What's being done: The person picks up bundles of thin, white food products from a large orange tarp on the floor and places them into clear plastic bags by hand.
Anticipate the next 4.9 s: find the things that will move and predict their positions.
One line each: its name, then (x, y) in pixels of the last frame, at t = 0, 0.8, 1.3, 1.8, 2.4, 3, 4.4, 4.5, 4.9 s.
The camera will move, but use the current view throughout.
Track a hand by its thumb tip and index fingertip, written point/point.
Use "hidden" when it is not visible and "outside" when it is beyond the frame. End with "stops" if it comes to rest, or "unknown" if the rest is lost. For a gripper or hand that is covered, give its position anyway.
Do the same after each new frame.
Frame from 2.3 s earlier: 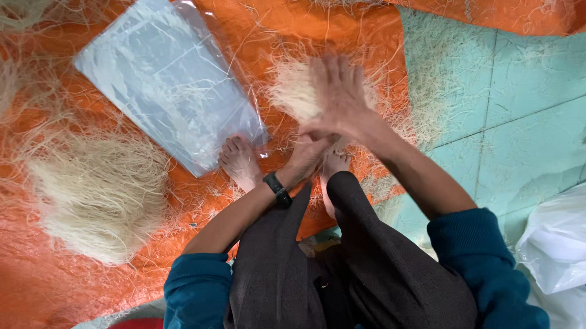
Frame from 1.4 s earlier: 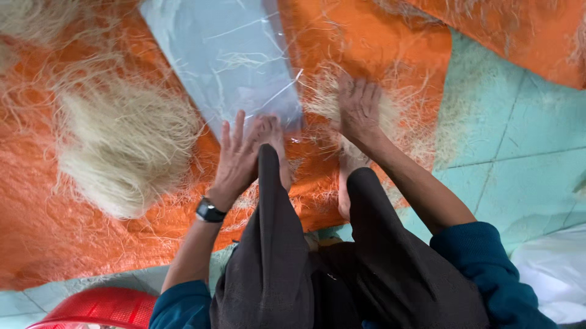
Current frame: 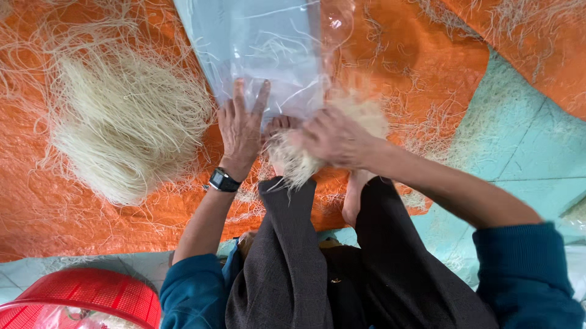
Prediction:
bundle of white dried noodles: (331, 133) (309, 121) (299, 112) (272, 102) (269, 104) (282, 113) (282, 53) (288, 57) (287, 51)
clear plastic bag: (270, 53) (261, 47) (261, 54) (261, 70) (259, 70) (272, 84) (277, 62) (286, 64) (282, 58)
left hand: (245, 111)/(267, 83) (246, 106)/(285, 83) (279, 104)/(288, 97) (264, 139)/(261, 138) (277, 155)/(269, 156) (279, 153)/(272, 160) (266, 133)/(264, 137) (280, 132)/(275, 136) (289, 133)/(286, 123)
right hand: (307, 144)/(302, 139) (287, 127)/(276, 116) (284, 111)/(296, 107) (268, 107)/(284, 75) (273, 150)/(279, 112) (299, 172)/(315, 135) (280, 132)/(276, 136) (283, 129)/(279, 133) (290, 126)/(290, 130)

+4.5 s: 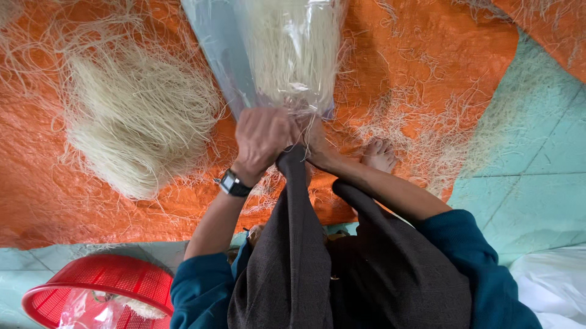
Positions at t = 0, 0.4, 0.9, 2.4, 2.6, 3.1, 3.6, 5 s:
bundle of white dried noodles: (293, 48) (291, 41) (300, 26) (371, 105) (372, 100) (345, 92) (236, 79) (422, 86)
clear plastic bag: (291, 55) (287, 49) (296, 36) (368, 114) (368, 109) (341, 98) (227, 83) (417, 89)
left hand: (285, 128)/(281, 131) (294, 129)/(291, 118) (299, 77)/(276, 51) (376, 151)/(372, 127) (359, 185)/(370, 150) (320, 126)/(333, 126) (247, 127)/(218, 113) (398, 121)/(404, 121)
right hand: (290, 123)/(287, 127) (297, 119)/(298, 123) (315, 108)/(331, 32) (366, 117)/(360, 99) (368, 126)/(351, 106) (370, 16)/outside (323, 166)/(324, 136) (441, 170)/(461, 135)

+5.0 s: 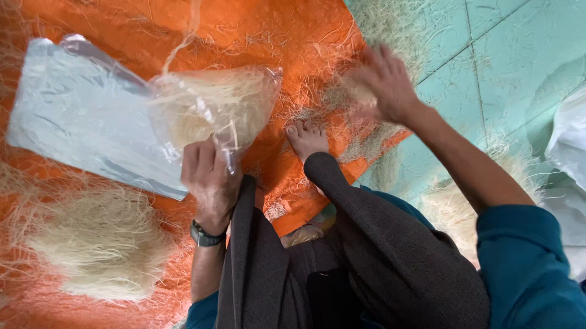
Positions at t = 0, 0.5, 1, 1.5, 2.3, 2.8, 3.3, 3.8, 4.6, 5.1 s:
bundle of white dried noodles: (215, 105) (227, 102) (223, 114) (243, 113) (239, 103) (222, 119) (240, 154) (226, 136) (200, 287) (220, 308)
clear plastic bag: (213, 111) (229, 105) (224, 113) (244, 114) (240, 103) (224, 121) (241, 157) (227, 138) (198, 285) (219, 307)
small handful of white noodles: (362, 99) (378, 81) (384, 72) (317, 117) hidden hidden hidden hidden hidden hidden
left hand: (219, 150)/(228, 143) (232, 147)/(240, 133) (242, 148)/(247, 125) (265, 154)/(272, 139) (250, 152)/(251, 151) (228, 135)/(200, 118) (223, 133)/(200, 123) (216, 141)/(215, 120) (177, 328)/(176, 322) unknown
right hand: (351, 121)/(349, 75) (382, 88)/(371, 64) (380, 86)/(376, 69) (334, 122)/(326, 85) (260, 146)/(258, 140) (238, 91)/(241, 65) (252, 132)/(260, 134) (254, 118)/(244, 103) (227, 269)/(215, 257) (206, 288)/(206, 287)

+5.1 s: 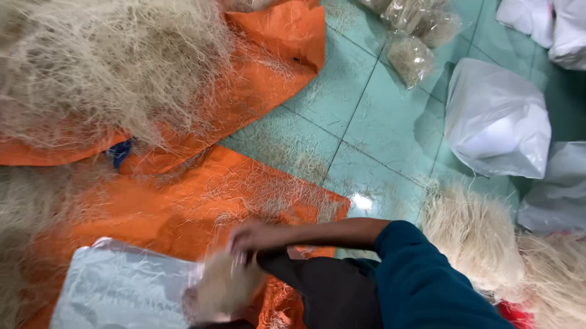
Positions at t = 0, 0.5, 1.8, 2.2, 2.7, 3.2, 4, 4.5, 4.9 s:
clear plastic bag: (124, 288) (124, 288) (251, 122) (252, 125) (253, 128) (253, 127) (253, 128) stops
right hand: (232, 255)/(230, 256) (506, 49)/(488, 49) (271, 164)/(277, 162) (275, 171)/(273, 158) (268, 164)/(273, 161) (270, 156)/(274, 159) (261, 156)/(267, 156) (262, 154)/(269, 151) (265, 156)/(271, 155)

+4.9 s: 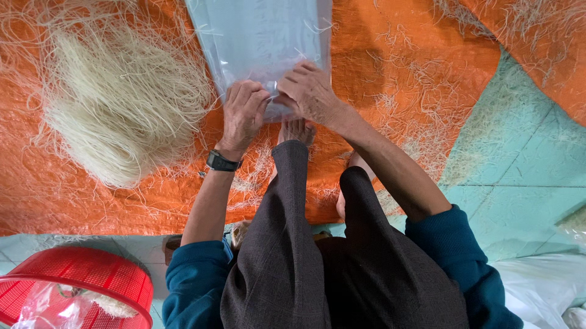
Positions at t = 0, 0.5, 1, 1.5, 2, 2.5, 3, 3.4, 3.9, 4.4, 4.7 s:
clear plastic bag: (263, 48) (267, 49) (270, 53) (270, 54) (284, 56) (299, 57) (307, 60) (283, 60) (289, 38) (269, 46) (269, 46)
left hand: (271, 100)/(268, 102) (271, 100)/(273, 103) (259, 112)/(260, 104) (279, 108)/(282, 110) (286, 117)/(285, 117) (288, 117)/(288, 118) (246, 107)/(251, 111) (253, 113)/(255, 93) (256, 164)/(262, 153) (161, 168)/(85, 180) (155, 173)/(93, 186)
right hand: (273, 97)/(283, 96) (267, 113)/(282, 105) (280, 104)/(291, 104) (283, 112)/(286, 110) (286, 110)/(293, 113) (288, 108)/(288, 109) (286, 119)/(294, 120) (325, 88)/(329, 85) (318, 137)/(322, 114) (168, 177)/(131, 169) (153, 177)/(133, 155)

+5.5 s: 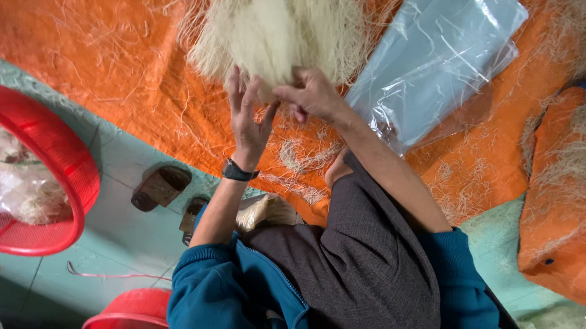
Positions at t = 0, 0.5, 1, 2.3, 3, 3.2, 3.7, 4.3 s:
bundle of white dried noodles: (270, 48) (283, 49) (470, 76) (440, 166) (426, 161) (433, 173) (420, 164) (428, 172)
left hand: (276, 103)/(258, 79) (289, 105)/(279, 93) (287, 106)/(305, 94) (455, 152)/(447, 161) (436, 207)/(457, 194) (446, 210)/(467, 197) (431, 210)/(444, 196) (438, 211)/(464, 203)
right hand: (276, 95)/(282, 93) (270, 99)/(283, 102) (527, 89)/(502, 91) (466, 203)/(456, 203) (445, 198)/(436, 201) (448, 212)/(440, 206) (436, 206)/(432, 204) (458, 220)/(452, 220)

